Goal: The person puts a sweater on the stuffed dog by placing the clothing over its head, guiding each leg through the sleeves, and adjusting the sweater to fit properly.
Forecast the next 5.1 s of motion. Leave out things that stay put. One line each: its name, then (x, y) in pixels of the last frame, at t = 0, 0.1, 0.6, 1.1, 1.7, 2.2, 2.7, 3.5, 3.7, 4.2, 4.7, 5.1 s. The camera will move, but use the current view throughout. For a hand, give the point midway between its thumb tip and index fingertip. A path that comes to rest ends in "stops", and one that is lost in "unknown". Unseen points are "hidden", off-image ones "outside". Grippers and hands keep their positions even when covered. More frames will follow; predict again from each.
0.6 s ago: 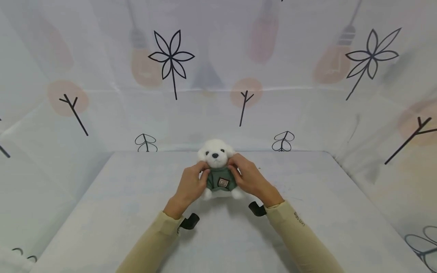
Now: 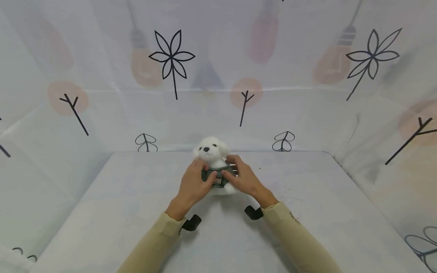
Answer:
white stuffed dog: (214, 164) (213, 164) (214, 167) (215, 168) (215, 168) (214, 171) (213, 171) (218, 172) stops
left hand: (217, 173) (216, 172) (215, 172) (215, 175) (215, 176) (213, 174) (212, 173) (217, 178) (222, 182) (222, 190) stops
right hand: (229, 165) (228, 166) (226, 171) (225, 172) (225, 170) (226, 172) (226, 172) (230, 172) (230, 177) (237, 191) (237, 192) (235, 185)

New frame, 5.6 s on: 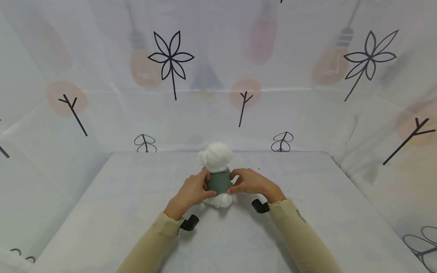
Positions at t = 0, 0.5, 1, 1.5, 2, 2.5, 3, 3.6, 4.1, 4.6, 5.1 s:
left hand: (218, 188) (212, 174) (216, 180) (211, 171) (209, 164) (210, 167) (219, 173) (207, 162) (213, 168) (213, 169) (214, 166)
right hand: (234, 187) (230, 172) (229, 169) (230, 164) (229, 168) (228, 168) (234, 167) (225, 164) (228, 163) (236, 162) (232, 163)

